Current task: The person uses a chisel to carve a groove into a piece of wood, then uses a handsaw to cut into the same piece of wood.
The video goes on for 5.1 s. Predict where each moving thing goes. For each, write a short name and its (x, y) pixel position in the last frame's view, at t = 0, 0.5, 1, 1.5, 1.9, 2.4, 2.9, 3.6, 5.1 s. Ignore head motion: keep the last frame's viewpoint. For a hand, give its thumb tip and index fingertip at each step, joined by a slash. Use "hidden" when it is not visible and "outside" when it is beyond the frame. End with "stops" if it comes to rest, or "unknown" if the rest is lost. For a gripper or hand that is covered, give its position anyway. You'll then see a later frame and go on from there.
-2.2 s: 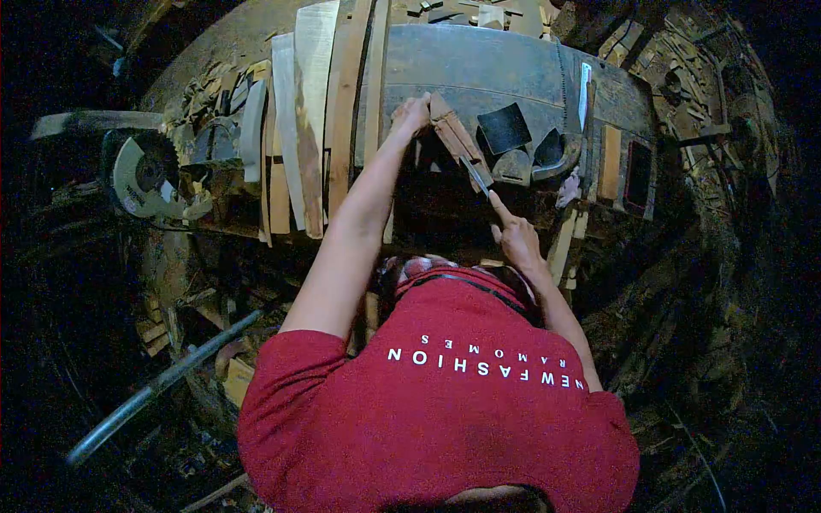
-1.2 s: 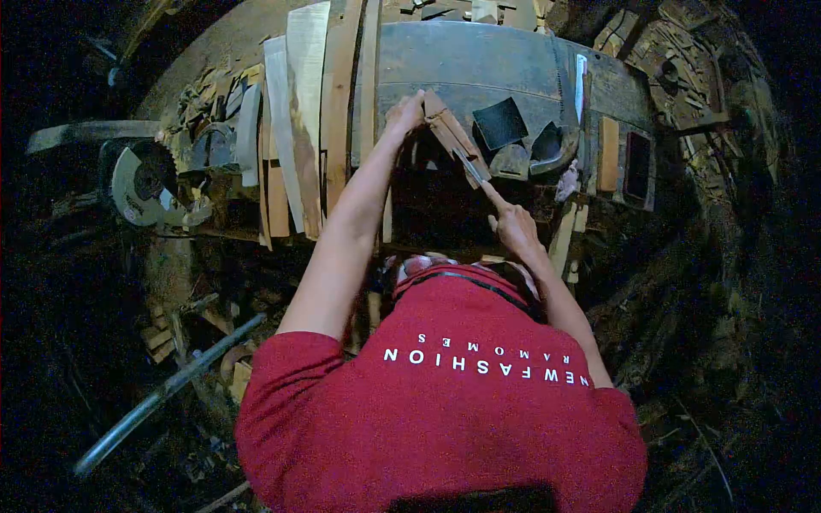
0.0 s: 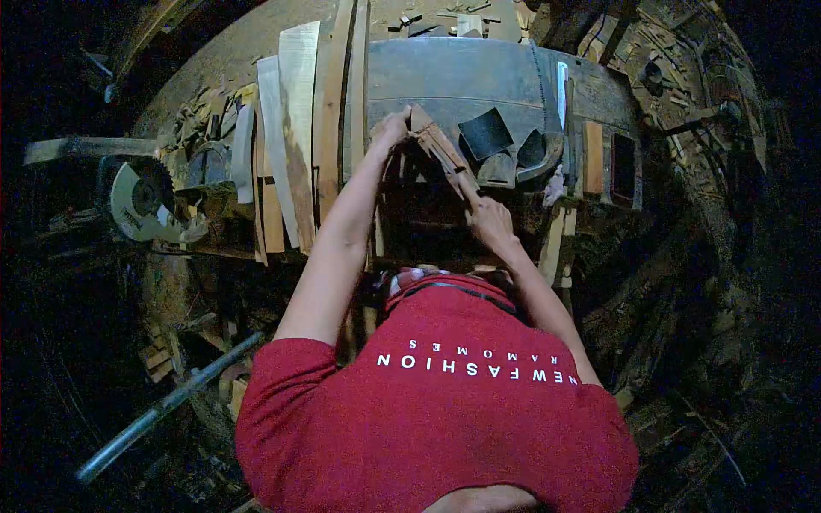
wooden-handled chisel: (459, 183) (463, 189) (466, 191) (467, 191) (466, 189) (463, 188) (470, 201) (472, 197) (468, 192)
right hand: (473, 211)/(465, 176) (473, 219)/(469, 184) (477, 221)/(470, 185) (474, 222)/(470, 186) (474, 220)/(471, 184) (476, 217)/(469, 183) (486, 236)/(482, 191) (486, 230)/(483, 189) (487, 229)/(477, 192)

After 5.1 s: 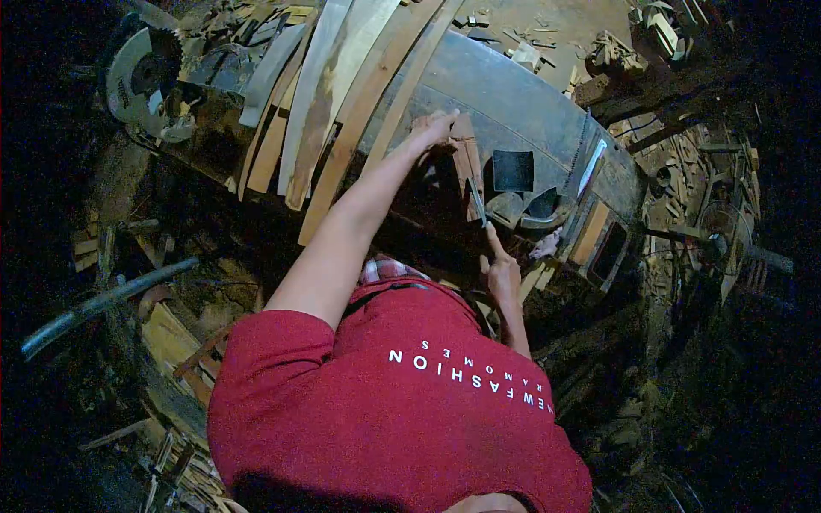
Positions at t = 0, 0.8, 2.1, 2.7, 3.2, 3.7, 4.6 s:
wooden-handled chisel: (484, 221) (483, 211) (481, 215) (474, 199) (474, 197) (478, 208) (486, 220)
right hand: (485, 261)/(492, 225) (482, 248)/(490, 211) (480, 248)/(487, 210) (475, 236)/(483, 202) (473, 236)/(482, 202) (476, 241)/(485, 207) (484, 252)/(491, 217)

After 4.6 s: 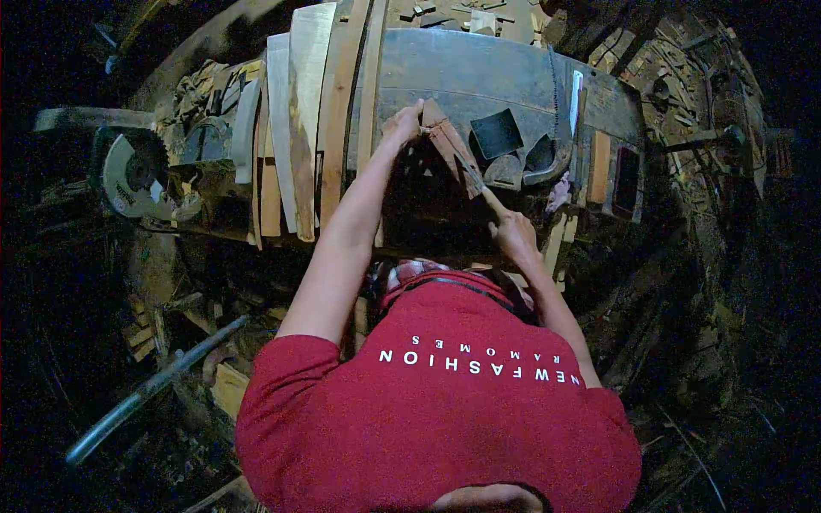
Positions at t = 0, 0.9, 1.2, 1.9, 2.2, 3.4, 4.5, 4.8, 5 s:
wooden-handled chisel: (481, 190) (479, 189) (476, 183) (464, 162) (478, 197) (476, 202) (476, 200) (475, 198) (470, 190)
left hand: (422, 106)/(418, 112) (427, 100)/(423, 113) (419, 104)/(419, 114) (424, 105)/(413, 112) (427, 123)/(417, 101) (431, 109)/(428, 107) (425, 108)/(418, 109) (427, 118)/(420, 105) (430, 117)/(424, 108)
right hand: (491, 221)/(485, 186) (490, 220)/(482, 185) (487, 212)/(480, 179) (476, 194)/(472, 162) (489, 232)/(484, 197) (487, 237)/(484, 202) (485, 235)/(483, 199) (481, 230)/(481, 195) (479, 223)/(477, 188)

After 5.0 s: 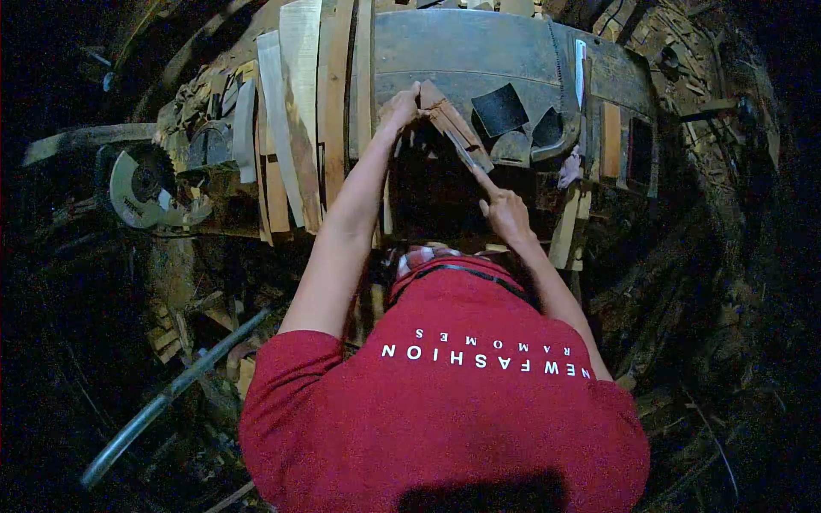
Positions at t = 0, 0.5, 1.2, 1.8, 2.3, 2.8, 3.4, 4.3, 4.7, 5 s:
wooden-handled chisel: (473, 171) (464, 154) (500, 204) (504, 188) (496, 196) (495, 194) (496, 195) (501, 191) (504, 187) (499, 184)
left hand: (429, 98)/(422, 89) (420, 88)/(413, 94) (413, 78)/(405, 63) outside outside outside outside outside outside (429, 459)/(435, 491)
right hand: (486, 205)/(481, 169) (480, 190)/(473, 155) (506, 233)/(511, 197) (507, 221)/(516, 186) (496, 224)/(507, 188) (499, 221)/(511, 184) (497, 224)/(510, 188) (506, 220)/(520, 180) (507, 220)/(518, 181) (504, 212)/(516, 175)

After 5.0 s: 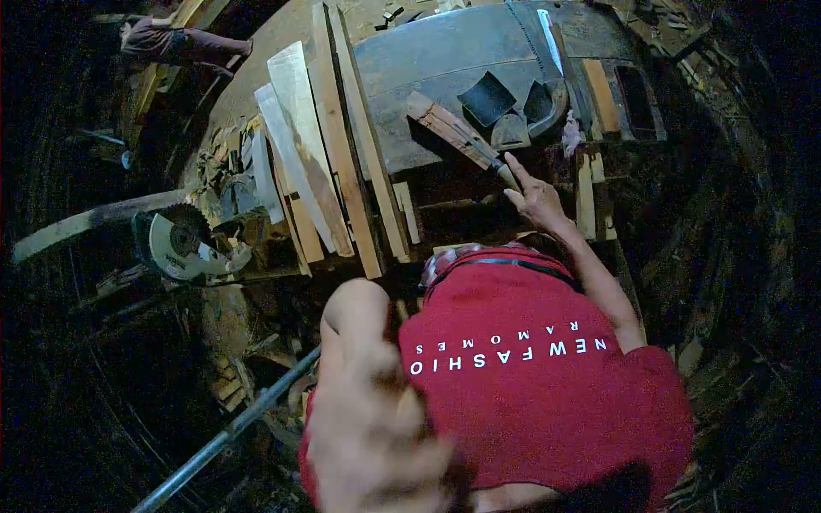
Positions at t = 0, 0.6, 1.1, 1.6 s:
wooden-handled chisel: (498, 165) (494, 164) (490, 159) (478, 155)
left hand: (420, 422)/(408, 448) (444, 142)/(408, 100) (445, 139)/(403, 103) (445, 134)/(401, 103)
right hand: (511, 191)/(511, 152) (512, 196)/(501, 163) (514, 191)/(498, 159) (497, 182)/(482, 151)

